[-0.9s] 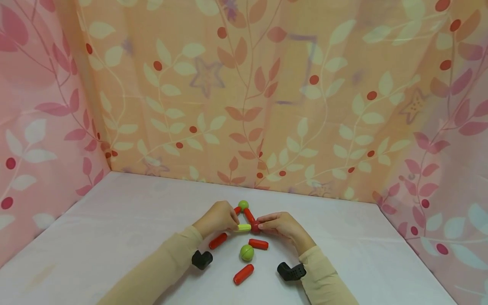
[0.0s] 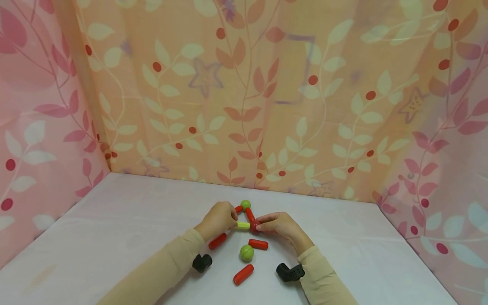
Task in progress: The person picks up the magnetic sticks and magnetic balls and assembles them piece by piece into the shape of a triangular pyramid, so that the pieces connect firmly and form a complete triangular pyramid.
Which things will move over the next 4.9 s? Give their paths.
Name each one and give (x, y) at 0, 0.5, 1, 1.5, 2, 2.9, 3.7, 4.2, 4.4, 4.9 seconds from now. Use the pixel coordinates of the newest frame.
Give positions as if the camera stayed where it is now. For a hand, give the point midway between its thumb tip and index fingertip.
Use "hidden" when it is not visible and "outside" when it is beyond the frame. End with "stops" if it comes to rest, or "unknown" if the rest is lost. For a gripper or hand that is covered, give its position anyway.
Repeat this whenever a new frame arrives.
left hand: (236, 227) (229, 215) (223, 219) (224, 222) (224, 223) (215, 237) (219, 244) (221, 246) (220, 246) (221, 238)
right hand: (255, 226) (255, 226) (255, 226) (255, 225) (255, 225) (262, 238) (259, 244) (258, 247) (258, 246) (260, 242)

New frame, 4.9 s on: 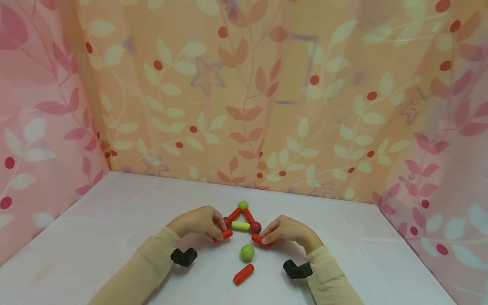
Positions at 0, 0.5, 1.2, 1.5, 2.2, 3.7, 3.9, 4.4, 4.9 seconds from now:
red magnetic stick: (223, 236) (224, 225) (228, 209) (229, 208) (231, 209) (233, 213) stops
red magnetic stick: (262, 241) (262, 234) (260, 214) (259, 213) (257, 210) (253, 214) stops
left hand: (222, 238) (223, 228) (228, 212) (229, 209) (231, 210) (231, 214) (231, 215) (232, 215) (225, 222)
right hand: (260, 242) (262, 235) (261, 215) (259, 214) (256, 212) (253, 216) (252, 215) (252, 216) (255, 226)

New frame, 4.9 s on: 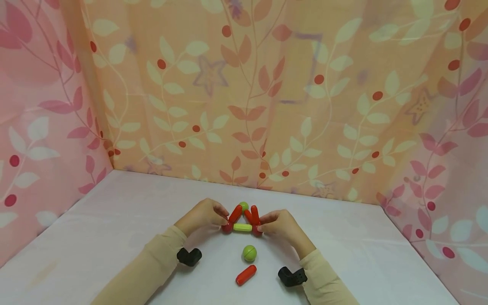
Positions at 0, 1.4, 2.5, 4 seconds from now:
yellow-green magnetic stick: (242, 227) (248, 226) (255, 220) (248, 216)
red magnetic stick: (235, 214) (239, 219) (249, 219) (254, 217)
red magnetic stick: (255, 214) (254, 208) (253, 203) (244, 203)
red magnetic stick: hidden (234, 220) (240, 224) (245, 228)
red magnetic stick: (249, 216) (247, 214) (242, 212) (238, 215)
green magnetic ball: (244, 207) (231, 210) (230, 213) hidden
dark red magnetic ball: (227, 227) (237, 235) (250, 233) (260, 230)
dark red magnetic ball: (257, 230) (258, 217) (257, 210) (244, 208)
left hand: (227, 222) (230, 235) (227, 216) (239, 257)

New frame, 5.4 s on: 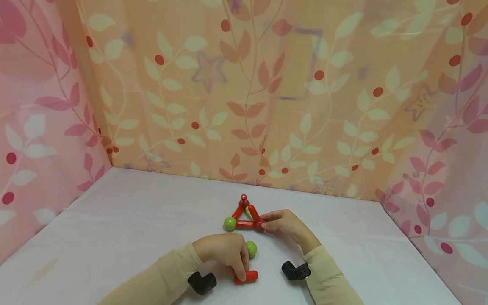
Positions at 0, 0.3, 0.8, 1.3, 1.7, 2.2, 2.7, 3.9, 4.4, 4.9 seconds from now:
red magnetic stick: (246, 277) (245, 254) (236, 209) (236, 211) (237, 212) (237, 216) stops
left hand: (243, 278) (244, 256) (235, 211) (234, 213) (235, 216) (237, 214) (237, 215) (241, 206) (244, 214) (243, 213)

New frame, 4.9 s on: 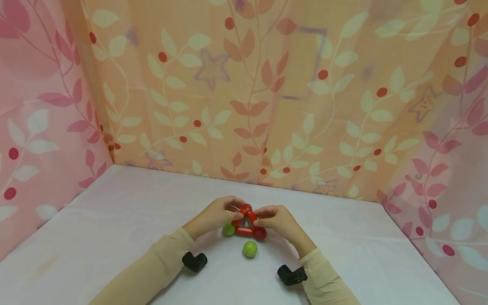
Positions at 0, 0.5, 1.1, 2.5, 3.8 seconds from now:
left hand: (244, 212) (245, 213) (245, 214) (242, 213) (252, 251)

